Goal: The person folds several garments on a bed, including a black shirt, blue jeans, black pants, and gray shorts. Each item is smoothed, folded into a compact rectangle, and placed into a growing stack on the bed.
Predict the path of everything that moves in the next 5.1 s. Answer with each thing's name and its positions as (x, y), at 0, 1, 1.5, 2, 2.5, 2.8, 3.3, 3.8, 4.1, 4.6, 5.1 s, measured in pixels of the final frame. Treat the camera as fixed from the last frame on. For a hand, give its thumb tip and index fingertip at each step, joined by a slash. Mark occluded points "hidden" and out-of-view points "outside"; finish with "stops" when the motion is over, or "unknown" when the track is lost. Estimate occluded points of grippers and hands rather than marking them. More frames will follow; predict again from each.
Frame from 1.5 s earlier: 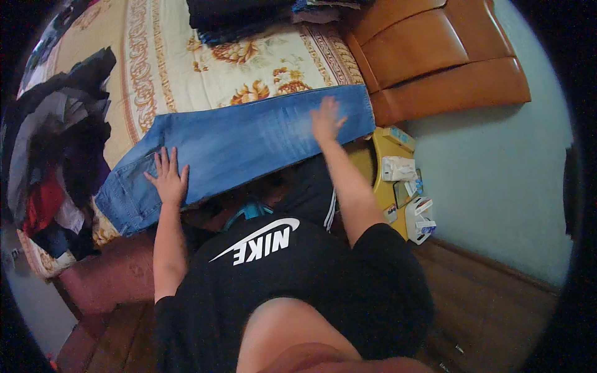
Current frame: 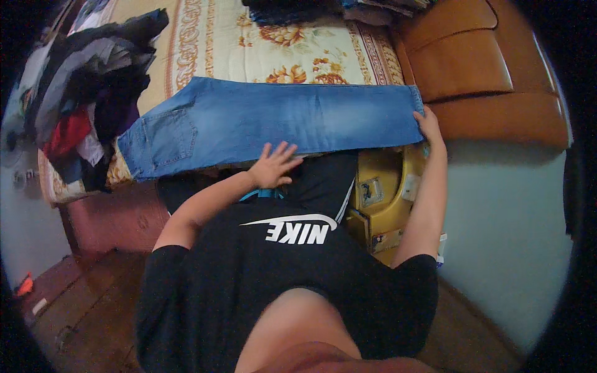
blue jeans: (266, 121) (217, 122) (217, 124) (219, 121) (218, 119) (218, 118) (219, 119) stops
left hand: (290, 177)/(300, 156) (248, 109)/(248, 106) (234, 114)/(227, 113) (232, 118)/(222, 118) (227, 122)/(218, 121) (232, 124)/(225, 119) (225, 127)/(216, 122) (226, 128)/(219, 127) (225, 129)/(220, 129) (230, 114)/(218, 110) (233, 107)/(228, 111)
right hand: (414, 112)/(417, 109) (257, 132)/(260, 120) (317, 138)/(328, 119) (326, 145)/(324, 134) (324, 147)/(322, 141) (322, 148)/(322, 138) (321, 147)/(320, 138) (319, 147)/(323, 139) (322, 149)/(321, 144) (321, 147)/(318, 138) (321, 145)/(318, 137)

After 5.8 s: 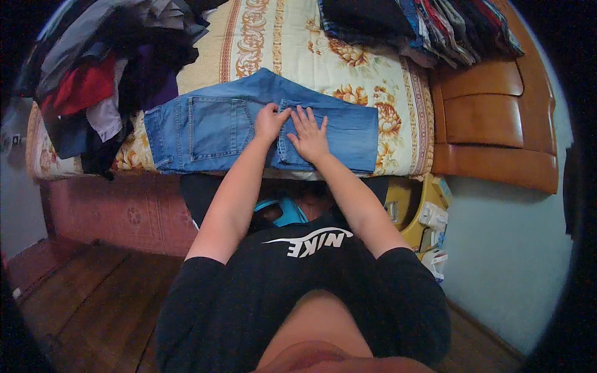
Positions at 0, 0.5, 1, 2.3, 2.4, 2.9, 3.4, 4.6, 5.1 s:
blue jeans: (261, 126) (257, 124) (258, 121) (320, 127) (320, 127) (329, 122) (314, 121) (315, 123) (383, 48)
left hand: (290, 110)/(279, 113) (181, 157)/(153, 166) (169, 149)/(167, 147) (294, 142)/(291, 118) (291, 135)/(285, 112) (281, 69)/(277, 68) (240, 142)/(243, 135) (280, 129)/(280, 128) outside
right hand: (290, 135)/(294, 112) (273, 137)/(287, 112) (270, 135)/(285, 111) (339, 132)/(357, 116) (342, 131)/(363, 116) (372, 120)/(368, 114) (364, 151)/(363, 148) (357, 133)/(347, 131) (397, 86)/(389, 76)

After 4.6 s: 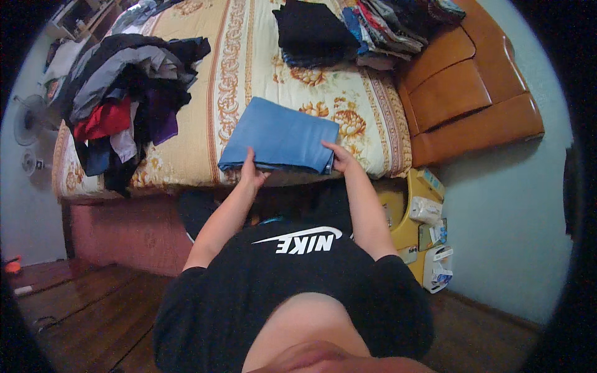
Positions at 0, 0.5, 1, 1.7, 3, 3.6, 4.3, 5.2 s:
blue jeans: (281, 138) (303, 58) (310, 18) (305, 19) (308, 23) stops
black pants: (112, 47) (112, 47) (112, 47) (112, 47) (165, 34) (295, 117) (259, 142) (282, 105)
left hand: (256, 148)/(259, 150) (266, 36)/(258, 33) (236, 130)/(226, 115) (240, 127)/(230, 114) (214, 18)/(221, 17) (296, 160)/(296, 151) (240, 140)/(252, 142) (215, 89)/(228, 93)
right hand: (321, 141)/(316, 142) (327, 87)/(325, 82) (311, 39)/(319, 38) (347, 50)/(330, 49) (279, 130)/(282, 117) (361, 96)/(346, 86) (272, 140)/(266, 136) (332, 100)/(363, 103)

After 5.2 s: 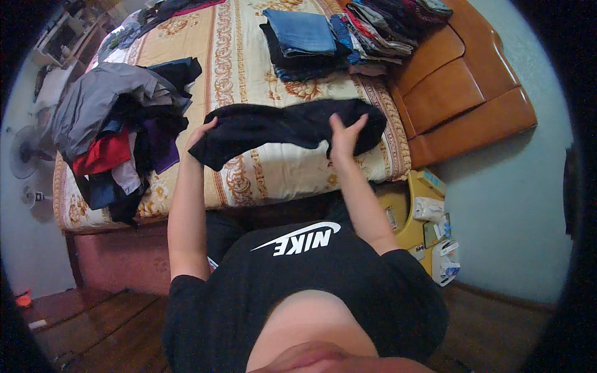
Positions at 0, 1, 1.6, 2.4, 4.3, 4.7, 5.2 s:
black pants: (285, 126) (262, 152) (264, 154) (254, 137) (249, 153) stops
left hand: (215, 115)/(228, 117) (188, 169)/(189, 166) (218, 154)/(231, 133) (191, 173)/(189, 173) (158, 176)/(165, 175) (177, 175)/(177, 175) (183, 188)/(189, 186)
right hand: (333, 116)/(362, 115) (339, 133)/(347, 133) (356, 156)/(357, 148) (381, 165)/(385, 158) (367, 160)/(373, 153) (362, 158)/(367, 148) (366, 152)/(368, 148)

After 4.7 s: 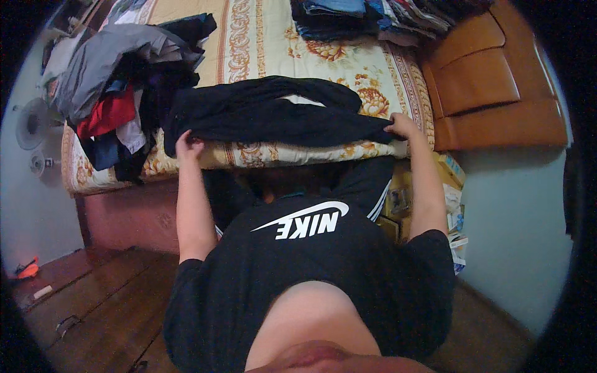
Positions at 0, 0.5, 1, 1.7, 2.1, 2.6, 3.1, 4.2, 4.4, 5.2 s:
black pants: (266, 114) (268, 115) (271, 123) (282, 134) (290, 129) (287, 132) (287, 132) (287, 132) (277, 133) (294, 134)
left hand: (188, 131)/(189, 131) (194, 144)/(200, 142) (189, 143)/(190, 145) (259, 112)/(257, 109) (275, 134)/(283, 119) (292, 161)/(306, 147) (287, 100)/(288, 83) (250, 100)/(251, 84) (232, 94)/(230, 88) (212, 76)/(207, 75)
right hand: (386, 131)/(393, 122) (390, 126)/(393, 123) (409, 133)/(413, 128) (412, 123)/(416, 124) (410, 132)/(412, 137) (388, 122)/(391, 114) (388, 119)/(398, 108) (332, 82)/(323, 75) (343, 82)/(337, 77) (395, 79)/(393, 80)

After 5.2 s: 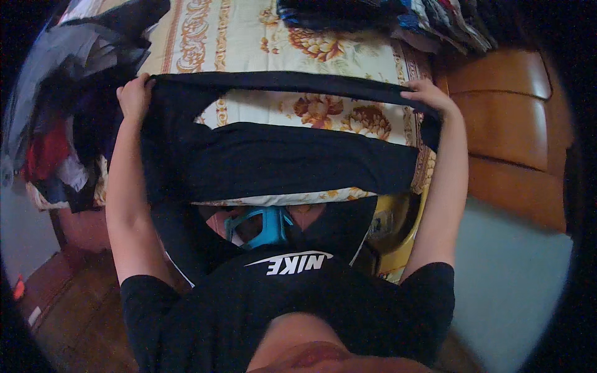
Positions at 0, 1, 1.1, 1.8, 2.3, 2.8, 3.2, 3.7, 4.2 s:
black pants: (261, 149) (275, 150) (277, 150) (283, 136) (291, 146) (283, 146) (277, 146) (260, 135) (261, 143)
left hand: (153, 81)/(148, 79) (233, 35)/(227, 35) (227, 43)/(225, 39) (224, 31)/(221, 39) (206, 63)/(204, 52) (210, 156)/(222, 145) (217, 171)/(228, 159) (217, 178)/(230, 164) (226, 185)/(233, 174)
right hand: (403, 95)/(400, 93) (435, 99)/(435, 90) (438, 99)/(437, 91) (417, 88)/(413, 86) (435, 109)/(437, 104) (410, 172)/(412, 168) (408, 168)/(416, 168) (408, 154)/(411, 152) (413, 156)/(421, 152)

